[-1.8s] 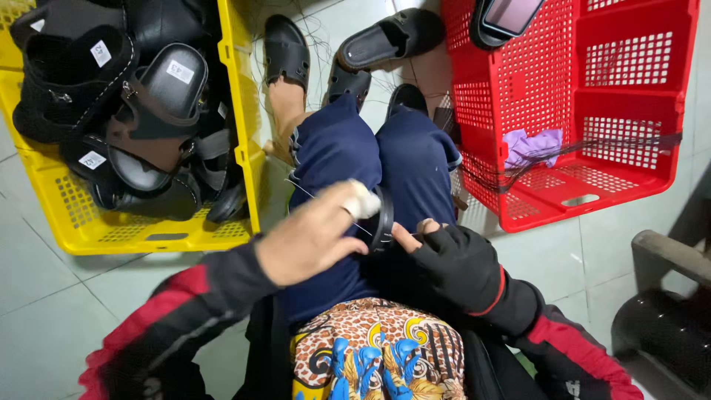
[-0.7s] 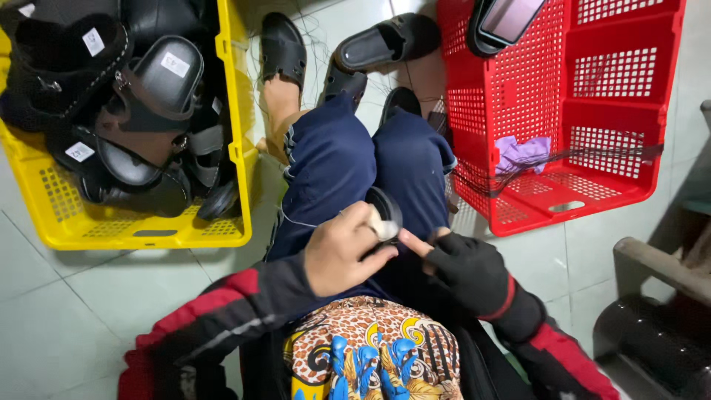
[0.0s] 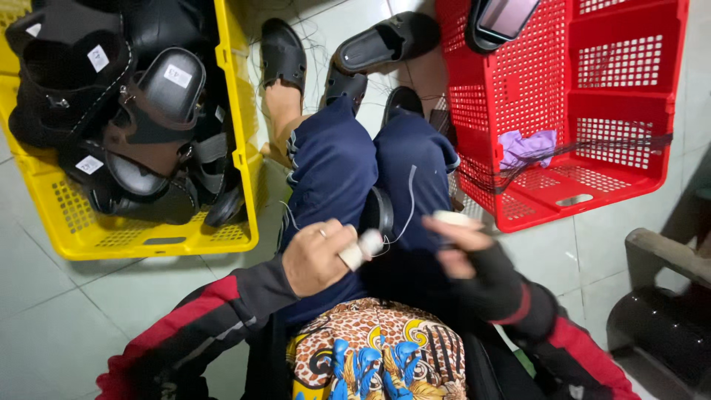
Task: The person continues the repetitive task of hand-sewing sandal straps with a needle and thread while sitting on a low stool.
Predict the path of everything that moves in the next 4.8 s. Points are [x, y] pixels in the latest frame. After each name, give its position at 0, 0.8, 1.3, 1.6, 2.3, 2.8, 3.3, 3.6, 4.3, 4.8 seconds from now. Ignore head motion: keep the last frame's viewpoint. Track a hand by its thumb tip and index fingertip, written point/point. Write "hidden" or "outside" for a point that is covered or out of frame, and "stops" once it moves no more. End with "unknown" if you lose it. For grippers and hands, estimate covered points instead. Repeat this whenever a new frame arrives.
black sandal with white stitching: [380, 217] [389, 230] [384, 218] [394, 224] [388, 223] [388, 214] [383, 214] [387, 215] [385, 222] [384, 226]
white sewing thread: [407, 217] [351, 200] [316, 190] [316, 192] [381, 237] [402, 237] [391, 242] [408, 234] [358, 206] [320, 185]
stitching awl: hidden hidden [395, 234] [393, 230] [394, 235] [409, 244] [398, 240] stops
left hand: [366, 258]/[354, 252] [410, 216]/[408, 226] [382, 247]/[370, 219] [406, 246]/[390, 220] [378, 253]/[376, 219] [393, 259]/[389, 261] [378, 258]/[371, 263] [386, 269]/[367, 257] [420, 148]/[428, 171] [394, 257]/[380, 224]
right hand: [454, 264]/[472, 231] [411, 262]/[404, 248] [421, 254]/[407, 230] [421, 249]/[407, 226] [415, 253]/[410, 233] [431, 264]/[411, 241] [419, 265]/[408, 236] [483, 246]/[466, 217] [404, 251]/[397, 241] [430, 262]/[408, 235]

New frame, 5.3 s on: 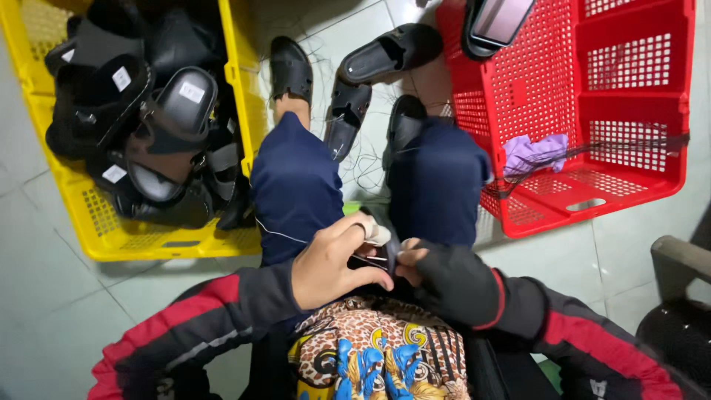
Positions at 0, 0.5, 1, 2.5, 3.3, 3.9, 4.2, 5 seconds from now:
black sandal with white stitching: [381, 236] [375, 232] [375, 234] [368, 244] [366, 239] [372, 232] stops
white sewing thread: [283, 234] [288, 261] [287, 272] [397, 282] [382, 267] [349, 259] [373, 267] [303, 235]
left hand: [393, 286]/[381, 242] [373, 289]/[346, 283] [366, 278]/[360, 251] [382, 294]/[371, 291] [366, 297]/[361, 295] [298, 268]/[332, 265] [357, 276]/[353, 267] [372, 274]/[363, 241]
right hand: [408, 295]/[396, 258] [393, 272]/[396, 254] [386, 275]/[387, 262] [448, 290]/[441, 263] [430, 285]/[420, 255] [394, 279]/[390, 277] [392, 278]/[389, 279] [409, 270]/[386, 250]

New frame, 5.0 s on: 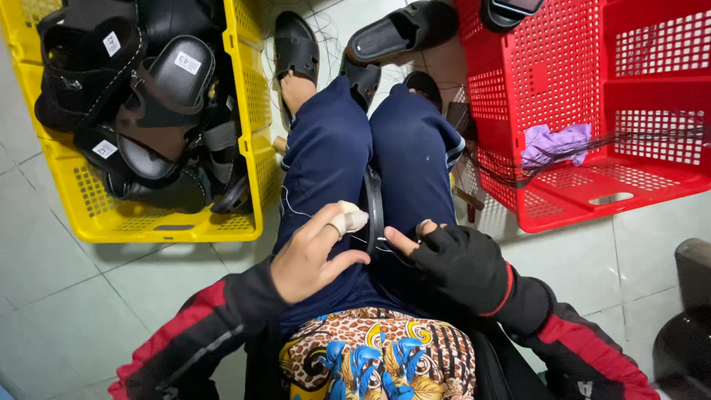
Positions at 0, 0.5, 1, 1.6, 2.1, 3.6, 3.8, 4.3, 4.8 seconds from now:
black sandal with white stitching: [373, 211] [377, 207] [373, 213] [375, 213] [372, 216] [375, 211] [375, 210] [372, 222] [375, 244]
white sewing thread: [298, 212] [294, 212] [279, 243] [385, 253] [380, 260] [359, 237] [358, 237] [284, 254] [258, 295]
stitching awl: [383, 239] [377, 230] [372, 242] [393, 253] [390, 265] [386, 234] [387, 234] [388, 255] [388, 273]
left hand: [374, 260]/[365, 221] [387, 255]/[364, 219] [369, 268]/[364, 233] [379, 277]/[372, 282] [363, 270]/[355, 268] [374, 255]/[365, 217] [381, 255]/[368, 217] [380, 309]/[356, 274] [365, 333]/[353, 279]
right hand: [416, 258]/[391, 234] [395, 253]/[397, 228] [392, 260]/[387, 239] [418, 272]/[403, 251] [393, 281]/[401, 274] [415, 256]/[392, 229] [414, 258]/[396, 226] [394, 301]/[404, 280] [398, 291]/[402, 278]

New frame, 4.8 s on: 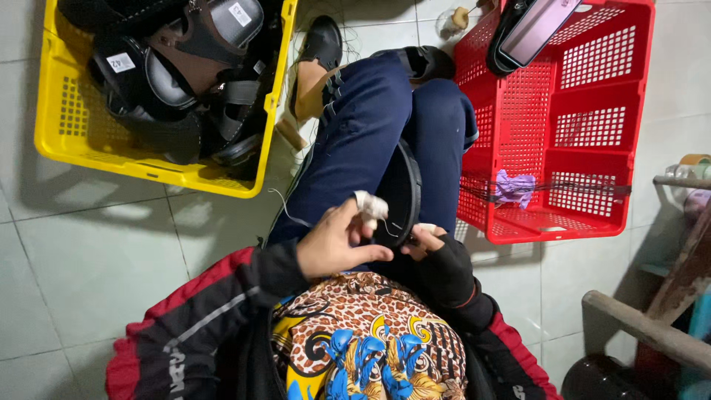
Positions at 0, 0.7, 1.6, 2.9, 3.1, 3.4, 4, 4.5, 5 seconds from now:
black sandal with white stitching: [399, 194] [397, 188] [400, 191] [410, 186] [417, 185] [409, 186] [411, 179] [413, 184] [398, 165]
white sewing thread: [289, 213] [305, 200] [303, 220] [404, 240] [406, 239] [397, 242] [380, 215] [382, 206] [362, 215]
stitching awl: [400, 229] hidden hidden hidden [416, 244] [414, 241] [410, 236] [407, 232] [378, 213]
left hand: [389, 261]/[382, 214] [396, 252]/[393, 201] [387, 231]/[383, 213] [389, 268]/[382, 258] [404, 267]/[395, 248] [398, 241]/[366, 244] [387, 233]/[360, 217] [370, 197]/[369, 160] [365, 226]/[360, 179]
right hand: [404, 249]/[414, 232] [420, 260]/[405, 233] [400, 247]/[412, 233] [455, 272]/[440, 260] [406, 267]/[415, 244] [403, 250]/[407, 253] [403, 245]/[400, 237] [423, 250]/[423, 223] [396, 237]/[386, 209]

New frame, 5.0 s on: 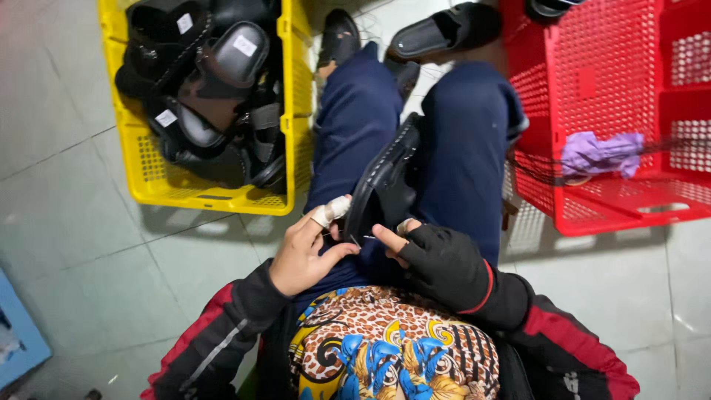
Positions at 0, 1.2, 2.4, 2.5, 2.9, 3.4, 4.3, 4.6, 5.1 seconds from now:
black sandal with white stitching: [386, 183] [414, 193] [424, 192] [418, 198] [402, 196] [389, 189] [388, 194] [387, 207] [379, 199]
white sewing thread: [355, 240] hidden hidden hidden [324, 217] [308, 216] [310, 220] [345, 239] [351, 233]
red-handled thread snips: [505, 218] [505, 218] [495, 229] [485, 232] [522, 268] [401, 243] [402, 240] [442, 232] [387, 241]
left hand: [361, 251]/[349, 203] [385, 257]/[389, 247] [389, 251]/[387, 246] [384, 248]/[381, 244] [397, 249]/[385, 243] [381, 250]/[364, 248] [395, 255]/[378, 255] [349, 286]/[345, 209] [351, 250]/[346, 233]
right hand: [396, 260]/[377, 233] [518, 247]/[521, 244] [476, 239]/[485, 234] [474, 240]/[484, 236] [515, 276]/[514, 259] [401, 254]/[409, 228] [397, 250]/[400, 234] [436, 240]/[437, 223] [388, 251]/[376, 231]

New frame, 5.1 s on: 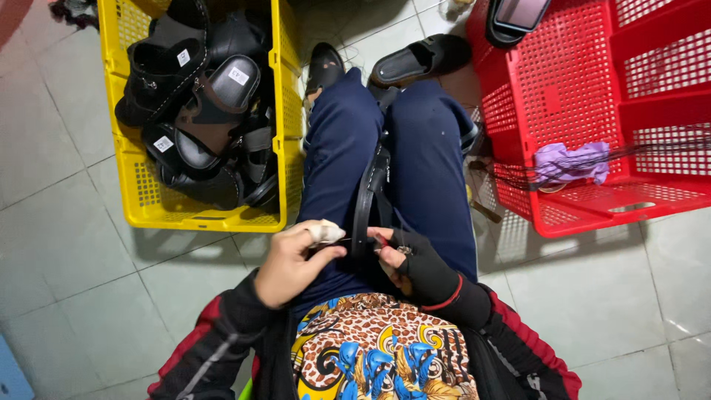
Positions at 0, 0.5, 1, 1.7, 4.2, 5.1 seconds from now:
white sewing thread: [347, 239] hidden hidden [323, 233] hidden hidden
red-handled thread snips: [381, 246] [372, 250] [373, 249] [502, 215] hidden [537, 249]
left hand: [347, 255]/[341, 239] [348, 257]/[335, 256] [346, 256]/[334, 256] [288, 215]/[285, 195] [346, 224]/[344, 213] [373, 149]/[373, 143]
right hand: [382, 256]/[370, 239] [369, 265]/[359, 246] [370, 263]/[359, 243] [508, 229]/[517, 212] [519, 228]/[545, 211] [445, 188]/[443, 182]

